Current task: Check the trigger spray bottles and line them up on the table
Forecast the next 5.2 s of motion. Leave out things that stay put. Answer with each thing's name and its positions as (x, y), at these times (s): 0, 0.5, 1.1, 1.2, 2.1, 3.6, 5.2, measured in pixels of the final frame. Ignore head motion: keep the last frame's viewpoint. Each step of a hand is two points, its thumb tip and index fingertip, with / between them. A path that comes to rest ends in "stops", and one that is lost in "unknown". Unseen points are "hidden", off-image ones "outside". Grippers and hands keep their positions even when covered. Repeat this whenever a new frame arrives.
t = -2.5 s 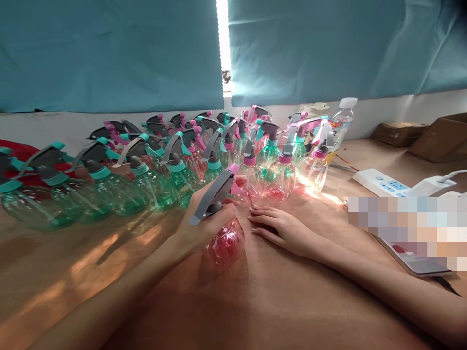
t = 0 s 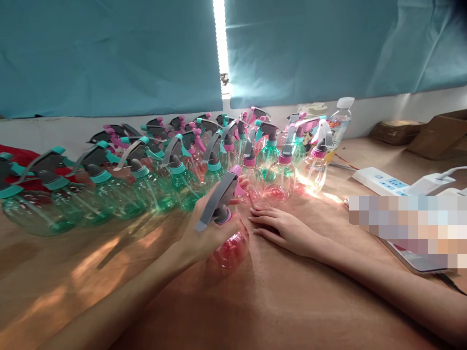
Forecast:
left hand: (240, 215)/(247, 178) (239, 215)/(249, 190) (239, 218)/(249, 179) (239, 217)/(250, 182) (239, 216)/(243, 206) (240, 215)/(241, 204) (240, 214)/(250, 197)

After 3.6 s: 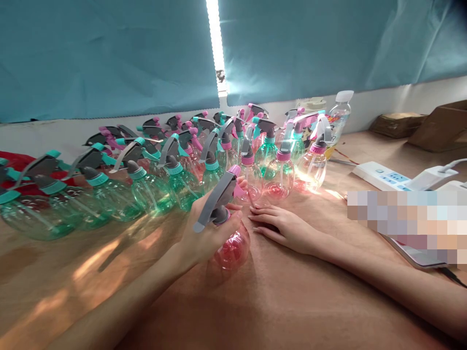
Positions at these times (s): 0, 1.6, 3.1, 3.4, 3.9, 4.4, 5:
left hand: (239, 215)/(240, 203) (238, 213)/(248, 196) (239, 215)/(246, 194) (239, 215)/(247, 195) (235, 217)/(235, 207) (234, 213)/(236, 204) (242, 209)/(244, 182)

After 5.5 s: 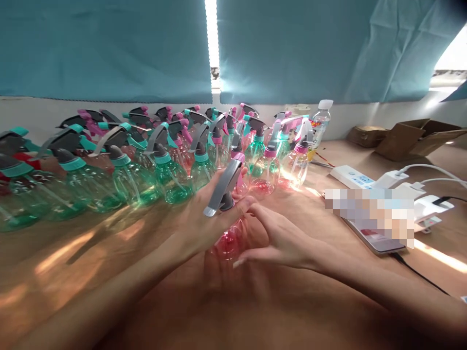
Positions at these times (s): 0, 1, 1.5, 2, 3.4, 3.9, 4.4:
pink spray bottle with grey trigger head: (229, 216) (336, 158) (309, 160) (309, 159) (315, 164) stops
left hand: (249, 198)/(243, 177) (294, 221)/(285, 200) (296, 215)/(295, 202) (293, 216)/(293, 204) outside (7, 214)/outside (11, 289)/outside
right hand: (238, 267)/(232, 204) (346, 177)/(346, 153) (314, 165)/(313, 160) (313, 169)/(324, 173) (60, 275)/(46, 269) (50, 272)/(24, 247) (31, 314)/(51, 241)

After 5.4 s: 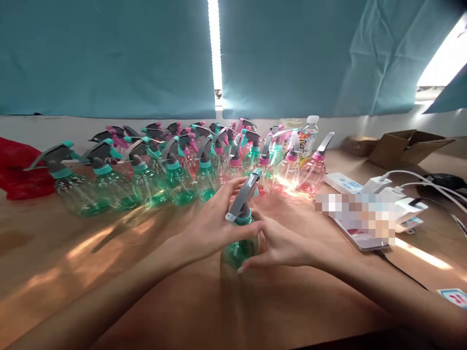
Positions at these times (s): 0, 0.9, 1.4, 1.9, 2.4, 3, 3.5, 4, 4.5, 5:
green spray bottle with grey trigger head: (242, 227) (223, 202) (223, 201) (222, 204) (224, 203) stops
left hand: (264, 226)/(253, 185) (233, 191)/(237, 185) (231, 191)/(234, 186) (232, 193)/(235, 190) (235, 192)/(241, 178) (236, 191)/(241, 179) (240, 188)/(245, 175) (236, 193)/(241, 184) (237, 193)/(243, 187) unknown
right hand: (243, 275)/(228, 212) (256, 224)/(245, 216) (250, 233)/(241, 212) (252, 235)/(242, 212) (253, 228)/(242, 214) (252, 227)/(241, 214) unknown

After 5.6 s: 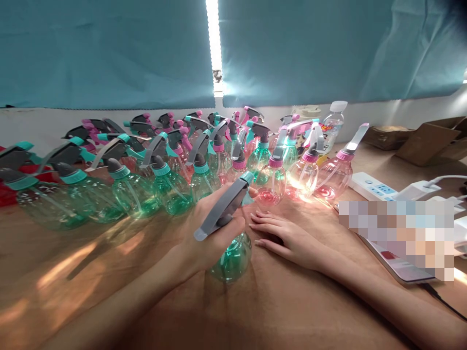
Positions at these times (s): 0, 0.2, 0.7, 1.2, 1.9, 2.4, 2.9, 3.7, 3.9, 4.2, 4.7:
left hand: (241, 217)/(252, 204) (242, 218)/(258, 195) (244, 219)/(260, 193) (245, 225)/(257, 193) (247, 224)/(256, 201) (247, 222)/(259, 188) (246, 224)/(258, 212) (248, 223)/(261, 192) (248, 223)/(260, 205) (249, 222)/(255, 225) (246, 222)/(251, 209)

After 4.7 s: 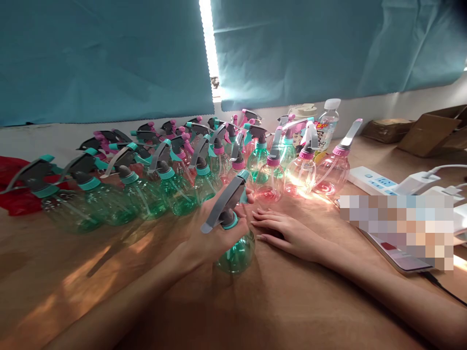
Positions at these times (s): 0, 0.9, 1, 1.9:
left hand: (245, 217)/(249, 205) (250, 220)/(263, 199) (250, 220)/(265, 197) (249, 217)/(254, 221)

